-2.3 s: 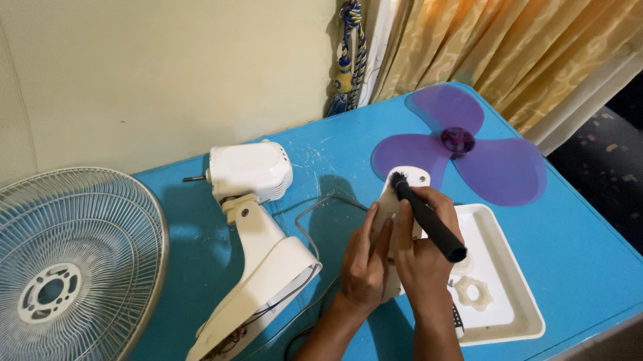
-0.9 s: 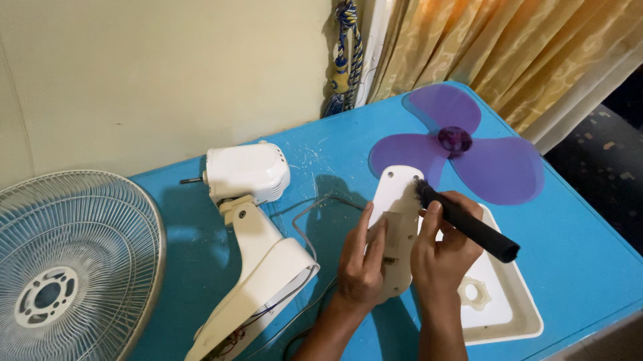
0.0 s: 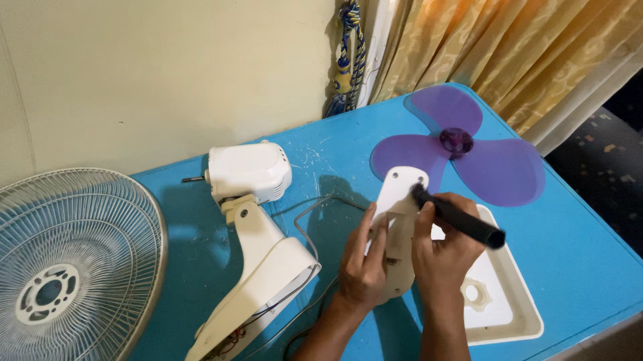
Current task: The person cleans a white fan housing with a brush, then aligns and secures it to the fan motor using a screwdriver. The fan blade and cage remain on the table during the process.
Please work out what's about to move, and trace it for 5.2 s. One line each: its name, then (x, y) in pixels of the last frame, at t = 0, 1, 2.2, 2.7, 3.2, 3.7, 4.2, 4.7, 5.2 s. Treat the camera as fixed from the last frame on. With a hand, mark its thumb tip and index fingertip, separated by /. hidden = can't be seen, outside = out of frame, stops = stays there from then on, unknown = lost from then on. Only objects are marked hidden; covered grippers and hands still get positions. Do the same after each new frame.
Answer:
white fan housing cover plate: (398, 234) (384, 229) (398, 232) (388, 231) (381, 230) (376, 228) (378, 229) stops
black cleaning brush: (458, 218) (423, 221) (429, 222) (406, 238) (394, 242) (407, 235) (412, 230) (423, 227) (406, 233)
left hand: (387, 234)/(380, 216) (371, 230)/(364, 211) (387, 239)/(382, 223) (377, 230)/(359, 208) (370, 226)/(349, 204) (365, 224)/(349, 204) (366, 226)/(351, 205) stops
right hand: (426, 202)/(436, 197) (405, 206)/(417, 193) (410, 198)/(423, 186) (382, 227)/(391, 207) (375, 238)/(379, 214) (385, 218)/(397, 205) (393, 209)/(404, 198) (404, 207)/(417, 196) (388, 215)/(398, 199)

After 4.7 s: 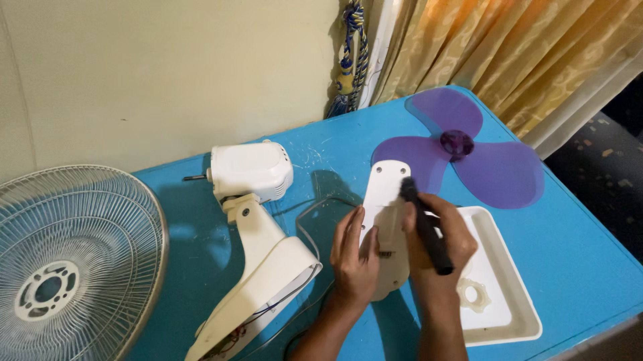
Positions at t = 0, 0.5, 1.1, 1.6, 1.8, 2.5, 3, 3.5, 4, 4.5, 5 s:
white fan housing cover plate: (386, 230) (385, 229) (388, 230) (393, 232) (396, 232) (402, 234) (401, 234) (390, 231) (366, 223) (373, 225) (374, 224)
black cleaning brush: (427, 228) (410, 234) (416, 230) (422, 229) (443, 226) (430, 225) (436, 225) (443, 226) (408, 240) (384, 236) (385, 240)
left hand: (373, 226)/(361, 207) (371, 227)/(358, 206) (374, 230)/(366, 209) (377, 231)/(370, 210) (381, 232)/(375, 213) (385, 235)/(383, 215) (386, 235)/(384, 217) (375, 230)/(366, 211) (356, 221)/(342, 201) (353, 224)/(345, 200) (346, 232)/(345, 199)
right hand: (408, 207)/(421, 197) (392, 215)/(402, 200) (399, 209)/(412, 195) (408, 208)/(419, 194) (426, 202)/(441, 191) (409, 201)/(423, 190) (418, 201)/(434, 190) (423, 205)/(436, 195) (387, 235)/(392, 217) (366, 226)/(373, 207) (365, 238)/(367, 215)

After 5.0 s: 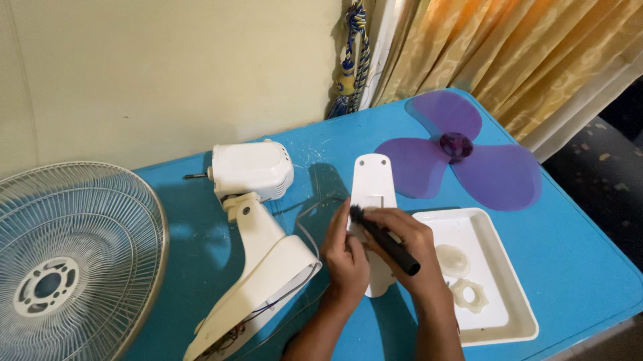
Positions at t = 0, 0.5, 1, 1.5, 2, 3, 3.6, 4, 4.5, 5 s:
black cleaning brush: (385, 241) (385, 239) (389, 244) (398, 232) (406, 228) (409, 239) (410, 233) (405, 237) (406, 232) (410, 238)
left hand: (346, 233)/(345, 199) (345, 233)/(346, 200) (343, 228)/(344, 198) (354, 224)/(347, 199) (355, 223)/(342, 198) (351, 221)/(345, 201) (358, 223)/(354, 201) stops
right hand: (365, 238)/(367, 216) (366, 231)/(369, 213) (374, 247)/(372, 223) (378, 217)/(389, 205) (385, 213)/(398, 203) (385, 237)/(393, 226) (388, 225)/(395, 213) (386, 235)/(392, 224) (390, 227)/(396, 209) (386, 238)/(393, 228)

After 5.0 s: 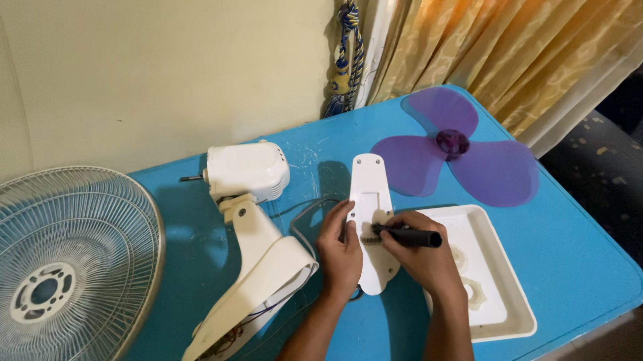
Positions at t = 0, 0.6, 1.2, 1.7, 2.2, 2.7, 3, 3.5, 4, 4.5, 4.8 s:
white fan housing cover plate: (371, 223) (367, 221) (358, 215) (355, 215) (356, 214) (357, 214) (359, 213) (365, 213) (368, 214) stops
black cleaning brush: (407, 236) (411, 218) (413, 227) (414, 242) (400, 239) (397, 238) (384, 249) (376, 229) (376, 233) (375, 223) (375, 222)
left hand: (353, 224)/(353, 203) (351, 222)/(345, 200) (344, 219)/(335, 196) (340, 218)/(330, 196) (335, 222)/(331, 196) (336, 220)/(331, 196) (337, 219)/(332, 196) (335, 220)/(338, 199) (342, 223)/(342, 200) (354, 223)/(344, 199) (360, 223)/(345, 200)
right hand: (383, 235)/(390, 226) (393, 215)/(400, 200) (397, 229)/(399, 214) (400, 247)/(404, 238) (384, 243)/(390, 229) (381, 244)/(388, 229) (370, 255)/(370, 237) (360, 230)/(364, 213) (361, 234)/(366, 214) (358, 224)/(366, 206) (356, 229)/(364, 211)

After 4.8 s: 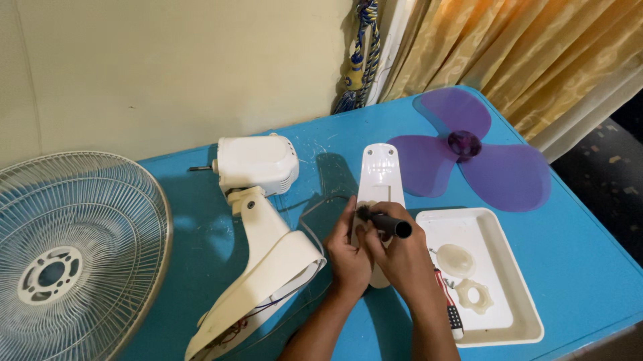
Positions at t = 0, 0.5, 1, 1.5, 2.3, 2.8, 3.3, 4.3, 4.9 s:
white fan housing cover plate: (380, 215) (380, 216) (381, 215) (379, 215) (375, 213) (366, 205) (361, 202) stops
black cleaning brush: (385, 222) (384, 213) (385, 213) (399, 210) (402, 227) (380, 254) (390, 248) (403, 227) (409, 224)
left hand: (369, 222)/(354, 198) (364, 222)/(353, 198) (364, 221)/(352, 196) (354, 229)/(349, 195) (344, 227)/(349, 197) (337, 224)/(345, 199) (339, 220)/(342, 193) (346, 214)/(344, 194) (340, 215)/(340, 193)
right hand: (366, 227)/(374, 210) (367, 223)/(372, 208) (368, 224)/(373, 208) (380, 221)/(385, 210) (380, 221)/(387, 207) (364, 265)/(359, 241) (372, 256)/(371, 239) (384, 227)/(389, 212) (394, 224)/(398, 211)

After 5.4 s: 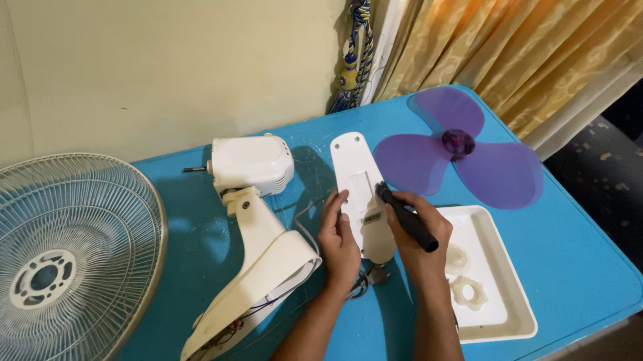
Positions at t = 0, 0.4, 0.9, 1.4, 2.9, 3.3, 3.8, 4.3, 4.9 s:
white fan housing cover plate: (363, 197) (357, 198) (352, 200) (345, 201) (344, 201) (344, 200) (339, 203) (344, 202) (347, 203)
black cleaning brush: (407, 218) (414, 226) (408, 231) (401, 242) (378, 261) (400, 253) (401, 254) (403, 248) (408, 250)
left hand: (343, 216)/(346, 193) (338, 215)/(340, 192) (335, 216)/(339, 194) (330, 214)/(331, 192) (333, 214)/(330, 193) (336, 215)/(329, 192) (355, 226)/(338, 194) (358, 227)/(347, 201) (360, 231)/(351, 206)
right hand: (388, 207)/(397, 193) (395, 224)/(402, 216) (390, 232)/(396, 216) (387, 248)/(388, 236) (363, 265)/(364, 248) (384, 252)/(390, 240) (386, 254)/(391, 239) (387, 247)/(391, 233) (390, 253)/(393, 241)

